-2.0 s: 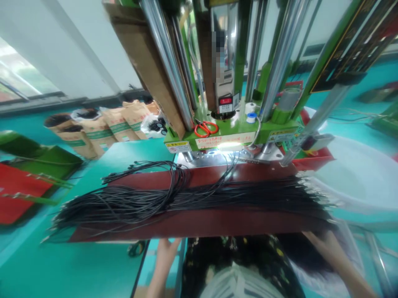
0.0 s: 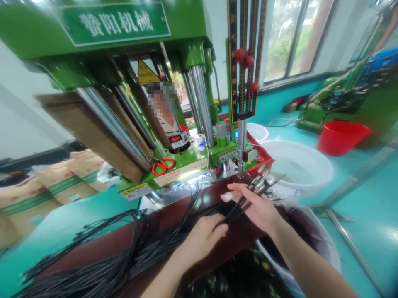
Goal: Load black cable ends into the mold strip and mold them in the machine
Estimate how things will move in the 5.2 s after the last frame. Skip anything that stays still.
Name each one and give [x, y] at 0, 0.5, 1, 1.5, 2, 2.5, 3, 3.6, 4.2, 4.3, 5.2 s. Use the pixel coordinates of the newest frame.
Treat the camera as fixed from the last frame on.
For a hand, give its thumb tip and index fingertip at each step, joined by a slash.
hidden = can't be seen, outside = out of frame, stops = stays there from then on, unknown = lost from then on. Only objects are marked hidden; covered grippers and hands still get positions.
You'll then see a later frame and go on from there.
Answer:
bunch of black cables with metal plugs: [229, 215] [243, 196] [244, 194] [253, 197] [256, 197] [259, 206] [256, 222] [243, 212] [261, 222] [268, 222] [240, 257]
left hand: [227, 225]/[228, 233] [242, 198]/[242, 205] [241, 195]/[242, 201] [249, 199]/[251, 206] [251, 201]/[250, 210] [257, 210]/[256, 221] [225, 199]/[223, 198] [234, 215]/[237, 217] [254, 216]/[254, 224] [260, 223]/[262, 228] [239, 216]/[249, 231]
right hand: [242, 186]/[231, 186] [252, 187]/[252, 189] [264, 181]/[270, 187] [272, 183]/[277, 189] [272, 190]/[275, 191] [277, 193]/[269, 186] [271, 206]/[262, 206] [258, 198]/[247, 194] [279, 201]/[262, 196] [274, 202]/[259, 202] [224, 218]/[211, 217]

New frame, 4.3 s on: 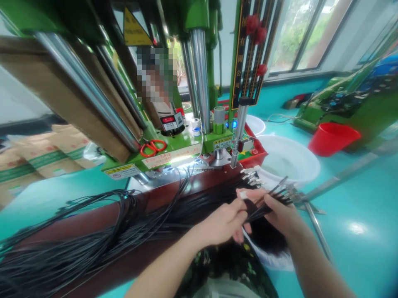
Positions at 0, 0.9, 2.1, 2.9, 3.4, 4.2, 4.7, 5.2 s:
bunch of black cables with metal plugs: [255, 212] [223, 241] [211, 241] [208, 241] [211, 242] [208, 243] [209, 244] [209, 237]
slotted metal mold strip: hidden hidden [219, 185] [223, 185] [214, 186] [213, 189] stops
left hand: [246, 212]/[247, 216] [227, 204]/[234, 218] [223, 206]/[218, 210] [211, 198]/[211, 202] [222, 204]/[217, 210] [216, 201]/[214, 208] [214, 201]/[213, 207] unknown
right hand: [264, 194]/[249, 192] [212, 205]/[199, 202] [228, 196]/[225, 192] [230, 197]/[228, 189] [226, 201]/[223, 194] [226, 203]/[222, 196] [225, 205]/[220, 196] [225, 201]/[224, 195]

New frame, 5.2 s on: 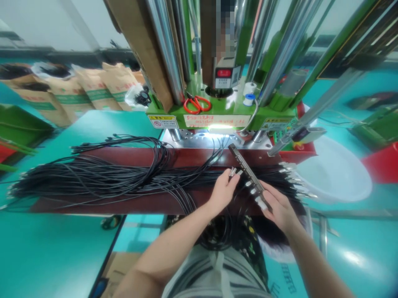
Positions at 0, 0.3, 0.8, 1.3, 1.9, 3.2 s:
bunch of black cables with metal plugs: [231, 214] [231, 214] [230, 214] [228, 213] [230, 213] [234, 199]

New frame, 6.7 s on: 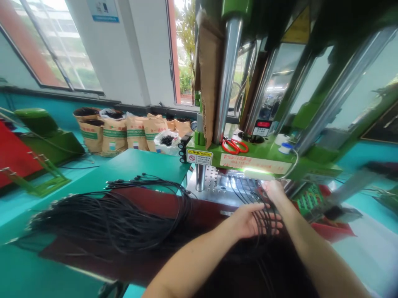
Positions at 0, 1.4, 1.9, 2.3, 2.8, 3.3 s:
bunch of black cables with metal plugs: hidden [254, 257] [254, 257] [254, 257] [254, 257] [264, 274]
bunch of black cables with molded ends: [261, 217] outside [136, 176] [142, 179] [150, 182] [161, 181]
left hand: [264, 206]/[273, 210] outside [141, 168]/[138, 169] unknown

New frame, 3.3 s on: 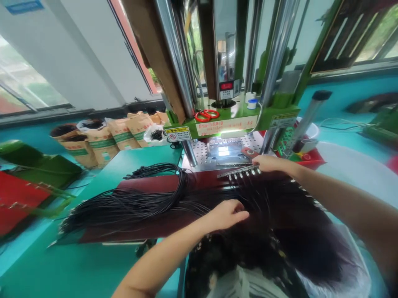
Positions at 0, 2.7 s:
bunch of black cables with metal plugs: [250, 203] [233, 174]
left hand: [248, 214]/[246, 210] [222, 146]/[220, 146]
right hand: [262, 167]/[255, 170] [234, 145]/[232, 144]

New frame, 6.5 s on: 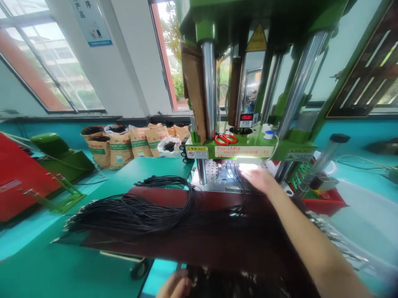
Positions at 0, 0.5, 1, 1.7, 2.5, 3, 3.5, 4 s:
bunch of black cables with metal plugs: hidden hidden hidden hidden hidden [273, 220] [276, 217] [269, 198]

